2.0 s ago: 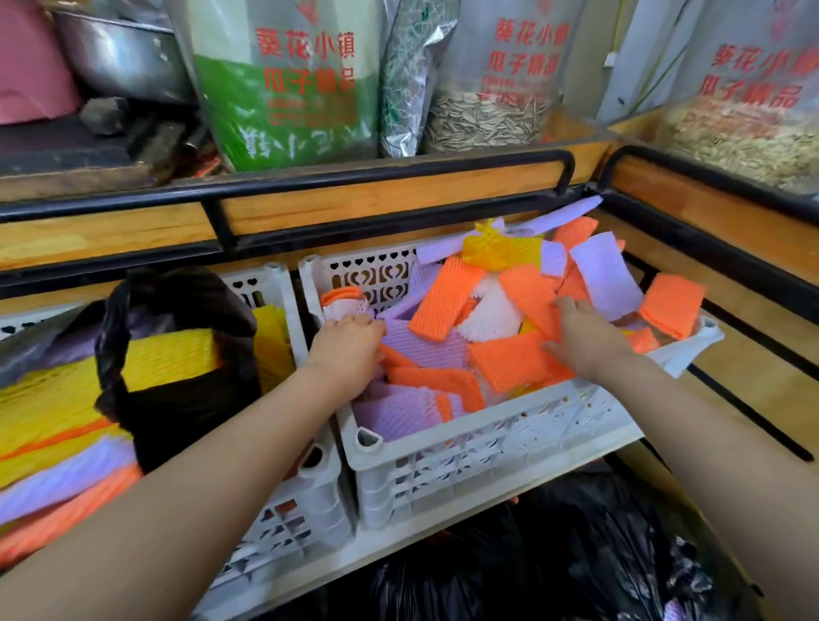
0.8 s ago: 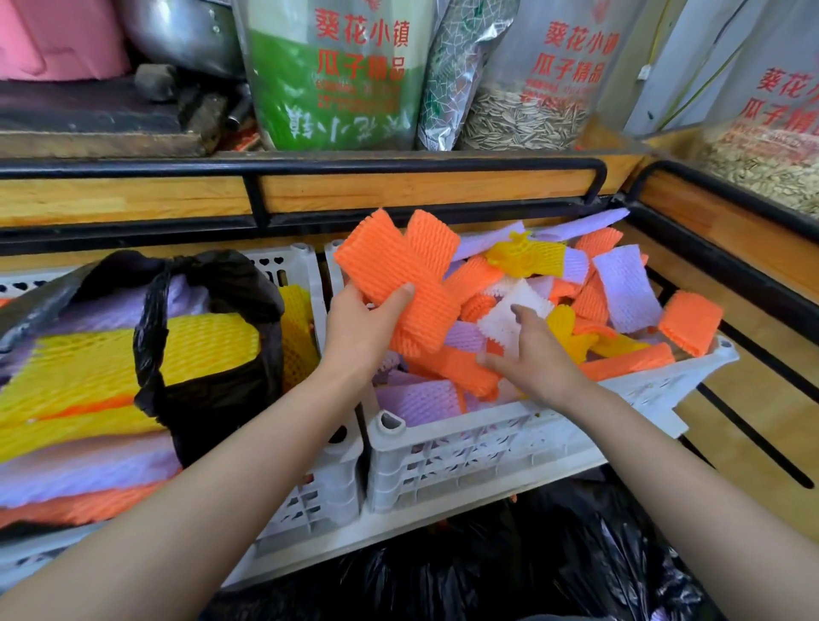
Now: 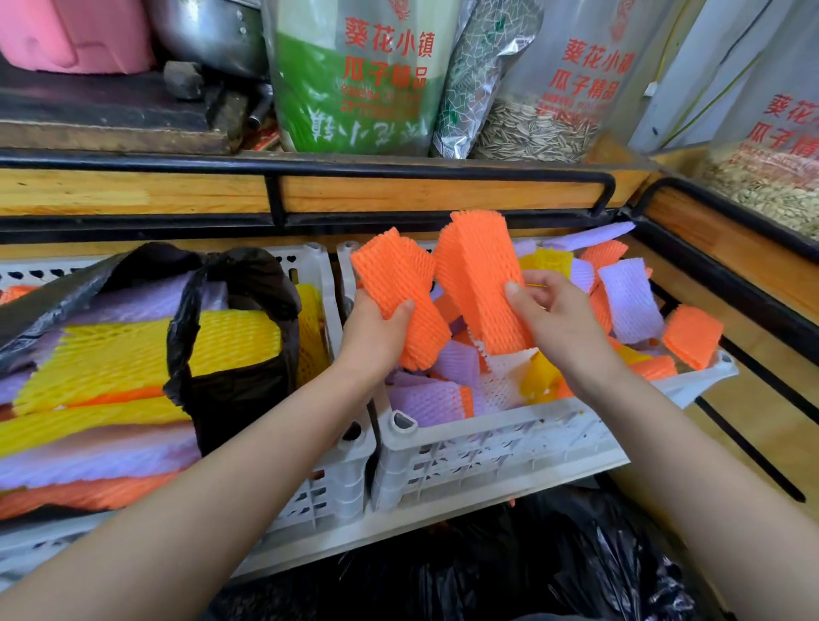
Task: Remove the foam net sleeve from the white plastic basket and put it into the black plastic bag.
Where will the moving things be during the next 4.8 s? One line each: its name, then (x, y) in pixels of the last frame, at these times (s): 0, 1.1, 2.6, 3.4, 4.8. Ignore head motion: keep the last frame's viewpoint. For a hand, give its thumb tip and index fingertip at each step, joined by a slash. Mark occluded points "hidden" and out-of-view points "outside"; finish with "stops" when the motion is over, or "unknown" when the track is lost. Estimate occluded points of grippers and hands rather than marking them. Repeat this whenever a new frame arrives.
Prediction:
black plastic bag: (224, 371) (224, 371) (224, 371) outside outside
bunch of orange foam net sleeves: (403, 294) (400, 311) (149, 210) (36, 360) (64, 376)
white foam net sleeve: hidden (502, 342) outside outside outside
left hand: (405, 295)/(385, 285) (419, 309)/(397, 276) outside outside outside
right hand: (505, 283)/(507, 276) (517, 349)/(510, 303) outside/(49, 228) outside outside

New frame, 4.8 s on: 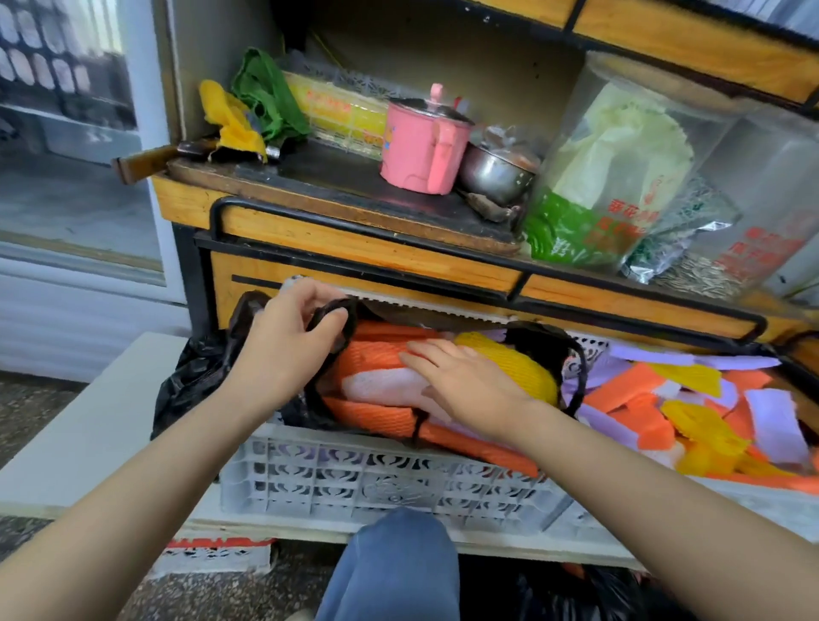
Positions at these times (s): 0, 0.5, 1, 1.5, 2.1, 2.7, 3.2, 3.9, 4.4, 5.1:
black plastic bag: (320, 371) (457, 355) (457, 355) (457, 355) (457, 355) (457, 355) (457, 355) (457, 355) (381, 389) (365, 371)
bunch of orange foam net sleeves: (381, 365) (364, 357) stops
white foam net sleeve: (386, 388) (391, 406) stops
bunch of yellow and purple foam net sleeves: (704, 429) (701, 425) (699, 422) (723, 383) (608, 355) (601, 352) (667, 309) (470, 263) (439, 287) (514, 361)
left hand: (341, 306)/(350, 305) (647, 369)/(640, 360) (622, 423)/(627, 411) (637, 379)/(626, 379) (616, 355)/(622, 346) (633, 347)/(610, 337) (670, 319)/(633, 302) (521, 263)/(432, 233) (451, 290)/(400, 240) (524, 383)/(516, 324)
right hand: (421, 380)/(399, 342) (675, 389)/(677, 371) (704, 450)/(718, 418) (730, 401)/(736, 388) (642, 406)/(637, 394) (650, 415)/(660, 403) (702, 348)/(732, 310) (492, 344)/(512, 285) (499, 373)/(536, 346) (601, 328)/(590, 342)

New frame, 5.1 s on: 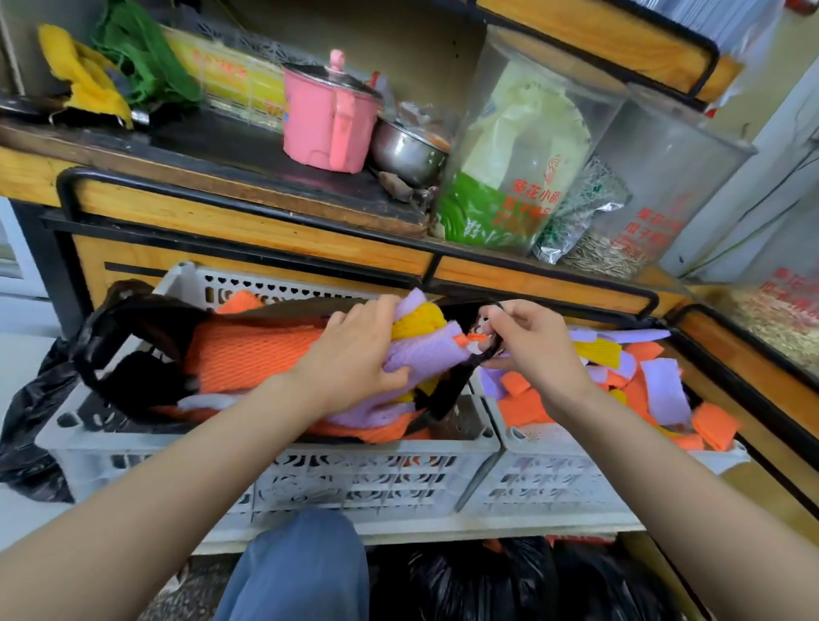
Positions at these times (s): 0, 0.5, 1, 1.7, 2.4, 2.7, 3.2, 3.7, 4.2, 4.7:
black plastic bag: (269, 365) (270, 356) (275, 346) (289, 349) (354, 359) stops
bunch of yellow and purple foam net sleeves: (416, 346) (391, 337) (395, 314) (393, 323) (363, 323) stops
bunch of orange, yellow, purple and white foam net sleeves: hidden hidden hidden hidden (551, 363) (551, 363) (541, 355) (574, 357) (536, 343) (528, 344)
left hand: (415, 368)/(408, 307) (387, 346)/(396, 292) (359, 340)/(415, 307) (375, 344)/(412, 314) (590, 314)/(589, 305) (556, 372)/(551, 350) (536, 365)/(528, 356) (585, 352)/(592, 354) (543, 346)/(529, 333) (537, 343)/(525, 332)
right hand: (488, 308)/(478, 322) (493, 291)/(483, 299) (509, 262)/(496, 267) (508, 277)/(504, 274) (622, 385)/(623, 367) (613, 408)/(632, 391) (598, 396)/(623, 377) (576, 361)/(579, 345) (570, 349)/(587, 327) (586, 340)/(592, 321)

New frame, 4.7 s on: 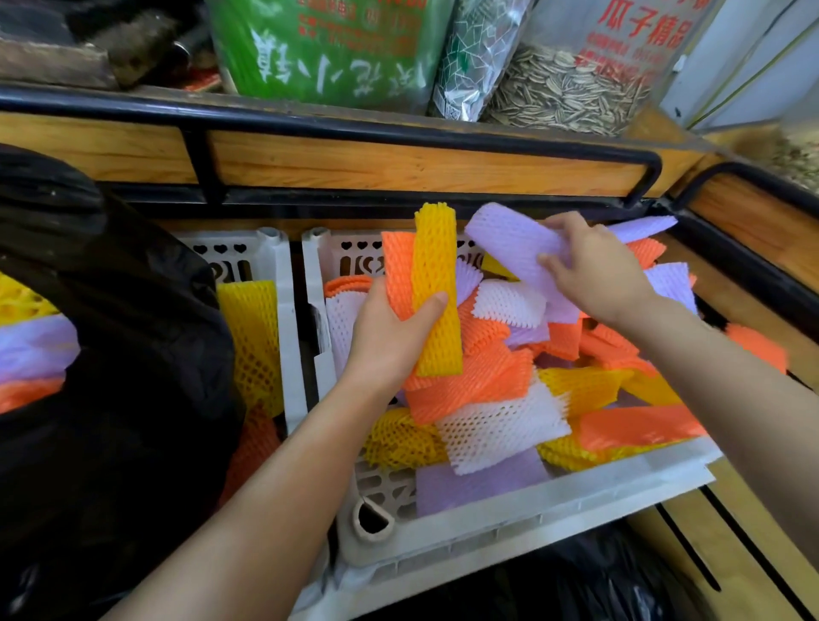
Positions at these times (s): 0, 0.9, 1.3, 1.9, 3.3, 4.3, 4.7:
bunch of orange, yellow, purple and white foam net sleeves: (425, 288) (400, 293) (435, 304) (413, 287) (412, 269) (450, 297) (471, 317)
left hand: (440, 285)/(420, 266) (418, 285)/(395, 274) (472, 291)/(429, 271) (435, 275)/(393, 257) (420, 274)/(368, 257) (475, 304)/(412, 280) (552, 336)/(443, 259)
right hand: (542, 257)/(550, 221) (514, 265)/(536, 245) (455, 327)/(441, 293) (528, 294)/(568, 275) (501, 309)/(524, 291) (548, 313)/(585, 267) (507, 375)/(565, 252)

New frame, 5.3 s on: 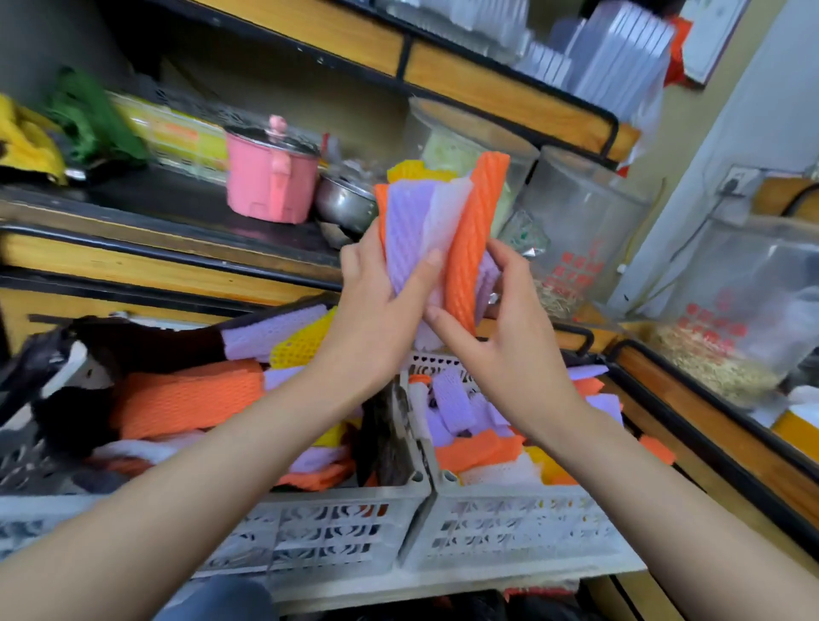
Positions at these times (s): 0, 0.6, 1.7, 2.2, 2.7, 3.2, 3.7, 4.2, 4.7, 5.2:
black plastic bag: (218, 397) (218, 397) (225, 414) (266, 409) (295, 405) stops
bunch of orange, yellow, purple and white foam net sleeves: (438, 243) (239, 334) (190, 370) (165, 410) stops
bunch of orange, white and purple foam net sleeves: (484, 458) (484, 458) (484, 458) (484, 458) (484, 458) (500, 456) (489, 420) (498, 382) (469, 363) (471, 368)
wide yellow foam net sleeve: hidden hidden hidden hidden hidden (559, 424) (559, 424) (559, 424) (505, 458) (524, 441)
orange foam net sleeve: hidden hidden hidden hidden hidden hidden hidden (493, 449) (454, 456) (454, 456)
left hand: (426, 249)/(398, 216) (252, 381)/(240, 372) (53, 297)/(45, 323) (199, 330)/(198, 327) (498, 415)/(498, 399) (505, 469)/(487, 430) (491, 409)/(477, 403) (507, 381)/(504, 377) (474, 377)/(448, 353) (474, 382)/(448, 353)
right hand: (415, 307)/(468, 235) (235, 399)/(269, 322) (175, 411)/(177, 376) (287, 409)/(285, 395) (548, 438)/(554, 413) (530, 445)/(530, 403) (541, 402)/(542, 391) (516, 375)/(503, 370) (503, 454)/(503, 433) (521, 434)/(522, 414)

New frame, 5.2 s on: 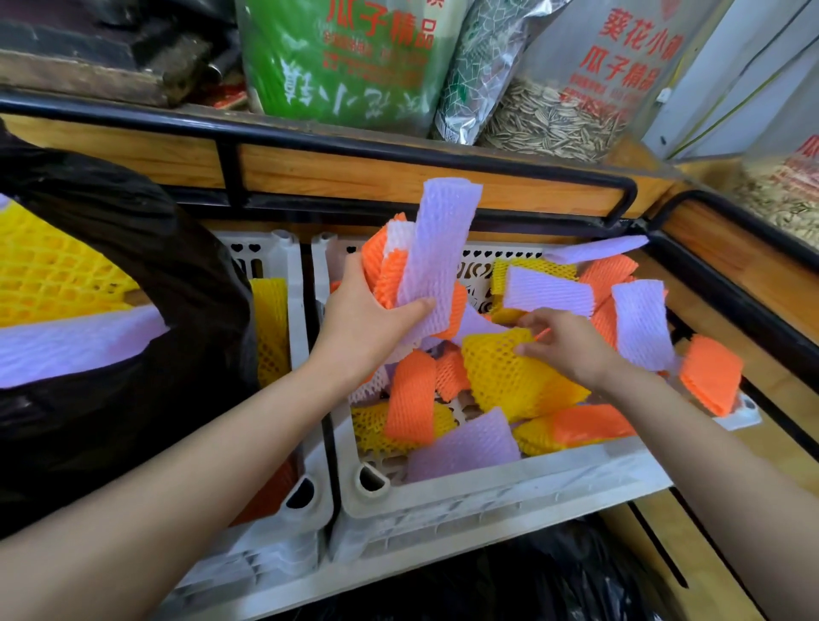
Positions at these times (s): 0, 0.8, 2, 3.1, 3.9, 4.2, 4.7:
black plastic bag: (141, 359) (141, 359) (141, 359) (41, 385) (102, 335) stops
bunch of orange, white and purple foam net sleeves: (420, 269) (514, 161) hidden outside outside outside hidden
wide yellow foam net sleeve: (518, 374) (616, 270) outside hidden hidden hidden hidden
left hand: (429, 293)/(385, 242) (499, 257)/(423, 149) unknown
right hand: (515, 356)/(517, 325) (600, 274)/(628, 264) outside outside (361, 293)/(364, 240) (552, 373)/(559, 323) (533, 403)/(537, 350)

